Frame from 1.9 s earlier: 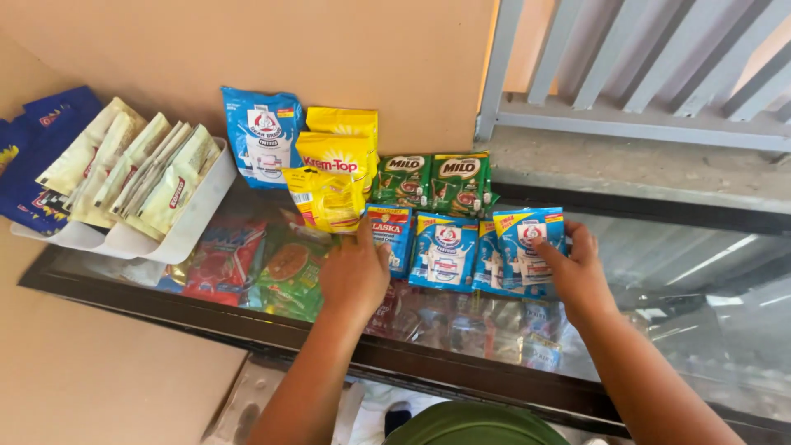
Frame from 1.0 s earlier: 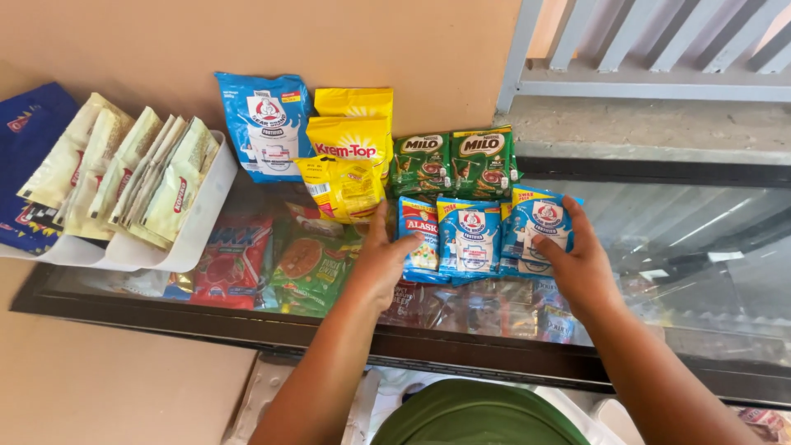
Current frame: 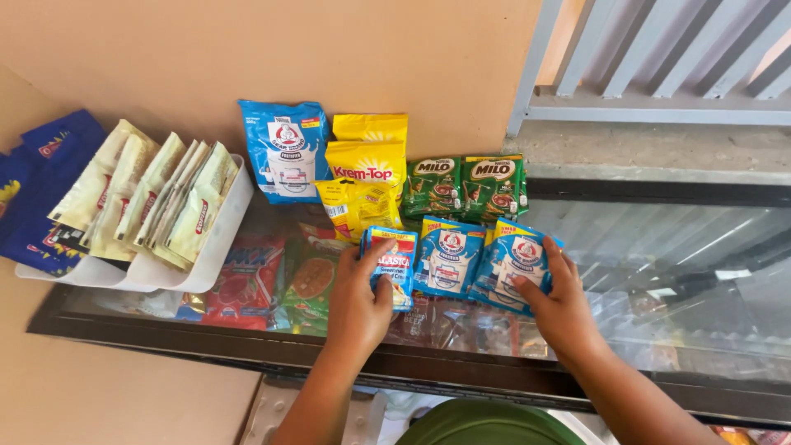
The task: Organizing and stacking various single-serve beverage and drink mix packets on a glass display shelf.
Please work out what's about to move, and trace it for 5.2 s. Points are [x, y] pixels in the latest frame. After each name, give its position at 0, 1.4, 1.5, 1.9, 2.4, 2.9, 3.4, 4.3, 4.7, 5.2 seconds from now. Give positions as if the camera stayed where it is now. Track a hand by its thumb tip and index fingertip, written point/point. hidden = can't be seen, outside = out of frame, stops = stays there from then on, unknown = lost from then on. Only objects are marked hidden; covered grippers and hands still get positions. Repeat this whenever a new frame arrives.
Alaska milk sachet stack: [392, 265] [560, 193] [547, 188] [551, 198] stops
blue Bear Brand sachet stack: [447, 258] [437, 258] [434, 253] [455, 241] [433, 250] [428, 239] [426, 233] [425, 242] stops
blue Bear Brand sachet stack: [517, 267] [533, 278] [533, 272] [525, 263] [509, 268] [497, 262] [489, 253] [496, 263] stops
yellow Krem-Top packet strip: [365, 177] [365, 177] [365, 177] [365, 177] [365, 177] [365, 177] [365, 177] [379, 182] [335, 205] [329, 257]
left hand: [384, 279]/[387, 241] [539, 262]/[532, 224] [550, 270]/[539, 228] [483, 268]/[475, 230] [447, 294]/[447, 251] [449, 290]/[464, 248] [441, 274]/[453, 245] [362, 209]/[337, 194] [271, 237]/[264, 224] [271, 257]/[242, 230]
right hand: [517, 279]/[545, 239] [559, 187]/[569, 164] [551, 187]/[567, 161] [573, 215]/[587, 182] [506, 315]/[512, 243] [494, 311]/[499, 243] [492, 299]/[485, 249] [427, 305]/[428, 253] [422, 310]/[413, 257] [411, 330]/[394, 274]

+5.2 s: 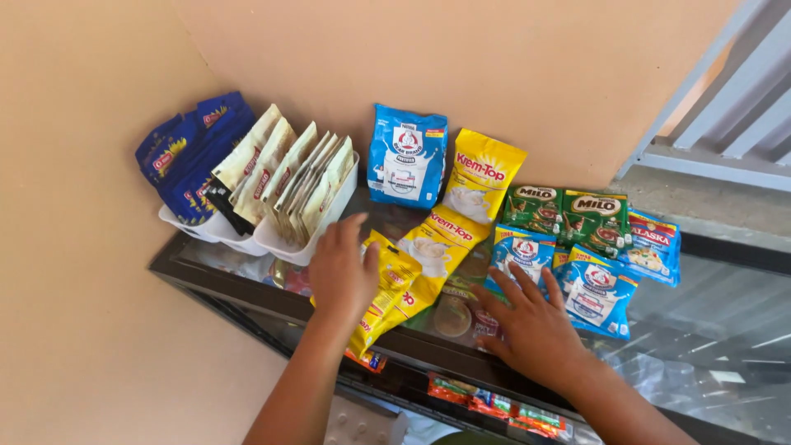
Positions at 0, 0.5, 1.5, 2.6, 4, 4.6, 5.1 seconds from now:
yellow Krem-Top packet strip: [426, 253] [406, 241] [452, 294] [488, 316] [508, 325] [501, 325] [503, 319]
left hand: [376, 243]/[359, 214] [510, 190]/[473, 129] [504, 300]/[549, 246] [670, 360]/[649, 347] [668, 424]/[646, 381] [687, 394]/[643, 362] [677, 404]/[660, 372]
right hand: [482, 339]/[475, 284] [500, 310]/[491, 262] [565, 227]/[538, 199] [667, 349]/[653, 358] [697, 424]/[699, 413] [687, 384]/[669, 374] [695, 405]/[670, 387]

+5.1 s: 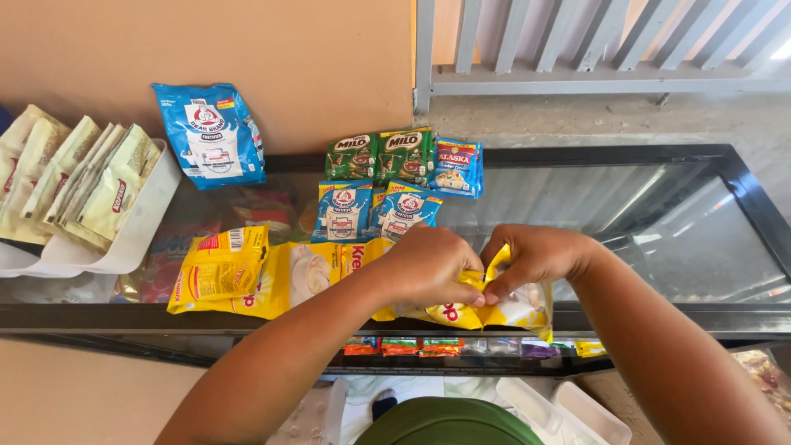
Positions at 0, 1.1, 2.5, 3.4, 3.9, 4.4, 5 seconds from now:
yellow Krem-Top packet strip: [334, 276] [311, 274] [361, 273] [323, 283] [334, 285] [345, 284] [362, 281]
yellow Krem-Top packet: hidden [520, 291] [561, 247] stops
left hand: [478, 309]/[471, 286] [464, 300]/[451, 280] [380, 244]/[378, 242] [361, 251]/[357, 247] [355, 289]/[368, 259] [375, 266]/[375, 252] [391, 265]/[391, 253]
right hand: [493, 306]/[483, 296] [491, 293]/[482, 290] [498, 238]/[488, 224] [384, 257]/[388, 256] [379, 273]/[387, 262] [386, 268]/[390, 260] [408, 271]/[421, 270]

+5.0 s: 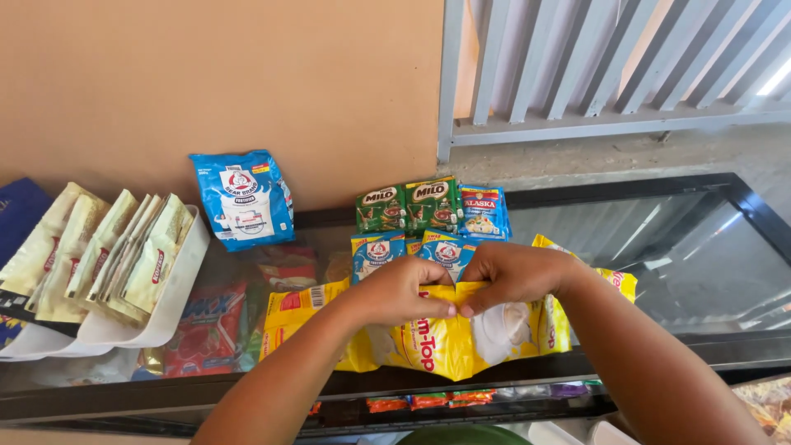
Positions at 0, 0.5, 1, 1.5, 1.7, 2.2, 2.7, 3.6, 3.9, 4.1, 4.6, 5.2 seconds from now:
yellow Krem-Top packet strip: [420, 331] [434, 330] [446, 336] [444, 337] [445, 337] [428, 324] [387, 315] [375, 321] [380, 318] [377, 314] [396, 311] [417, 286]
yellow Krem-Top packet: hidden hidden hidden hidden hidden hidden [538, 304] [537, 303] [583, 258] [584, 250] [601, 246] [601, 246]
left hand: [452, 314]/[447, 300] [474, 313]/[456, 293] [489, 329]/[474, 306] [489, 344]/[458, 317] [486, 332]/[466, 307] [481, 312]/[466, 299] [486, 332]/[465, 303] [485, 331]/[477, 309] [473, 308]/[449, 295] [489, 302]/[457, 290] [462, 253]/[448, 249] [376, 295]/[363, 267]
right hand: [466, 317]/[476, 314] [484, 306]/[486, 305] [503, 330]/[488, 317] [501, 327]/[495, 315] [506, 330]/[494, 314] [489, 309]/[478, 305] [500, 321]/[488, 312] [507, 303]/[496, 305] [546, 247]/[534, 246] [537, 230]/[531, 206] [449, 302]/[451, 278] [486, 257]/[470, 247]

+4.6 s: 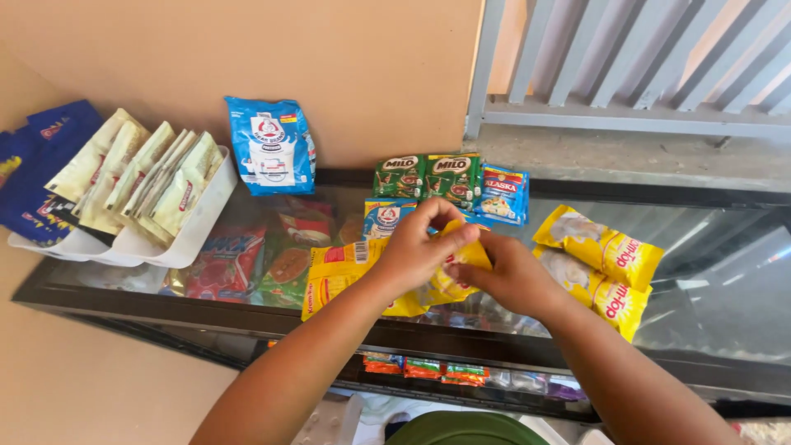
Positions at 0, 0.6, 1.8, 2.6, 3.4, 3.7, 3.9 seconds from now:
yellow Krem-Top packet strip: [402, 278] [425, 258] [514, 313] [527, 316] [471, 326] [476, 314] [470, 310]
left hand: [472, 232]/[461, 228] [384, 260]/[378, 232] [531, 269]/[521, 269] [529, 292]/[515, 274] [500, 334]/[473, 304] [494, 309]/[484, 295] [496, 299]/[483, 288]
right hand: [454, 279]/[461, 258] [495, 240]/[482, 228] [537, 260]/[535, 271] [529, 292]/[531, 294] [514, 322]/[514, 305] [505, 309]/[498, 300] [504, 300]/[499, 294]

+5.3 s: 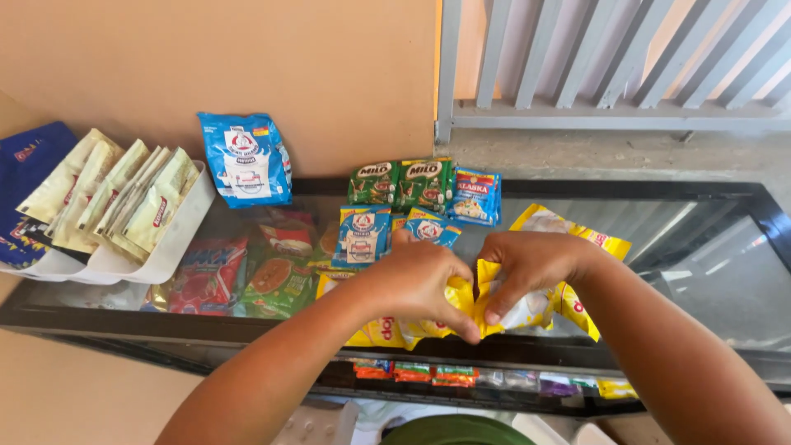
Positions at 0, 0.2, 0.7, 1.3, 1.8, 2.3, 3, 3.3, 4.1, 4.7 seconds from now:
yellow Krem-Top packet strip: [402, 321] [396, 322] [389, 304] [416, 280] [437, 244] [432, 304] [460, 301] [445, 296] [449, 312] [468, 308]
yellow Krem-Top packet: [514, 303] [510, 301] [561, 247] [588, 253] stops
left hand: [469, 341]/[463, 290] [467, 335]/[463, 296] [451, 265]/[430, 257] [457, 219]/[445, 196] [407, 256]/[402, 253] [465, 273]/[450, 268] [470, 256]/[446, 261] [457, 269]/[439, 257] [454, 307]/[431, 282] [464, 313]/[456, 290]
right hand: [493, 323]/[481, 307] [487, 323]/[484, 313] [522, 241]/[524, 240] [466, 248]/[464, 250] [528, 203]/[515, 200] [491, 254]/[466, 232] [474, 250]/[464, 264] [466, 248]/[463, 256] [463, 293]/[461, 292] [477, 301]/[474, 298]

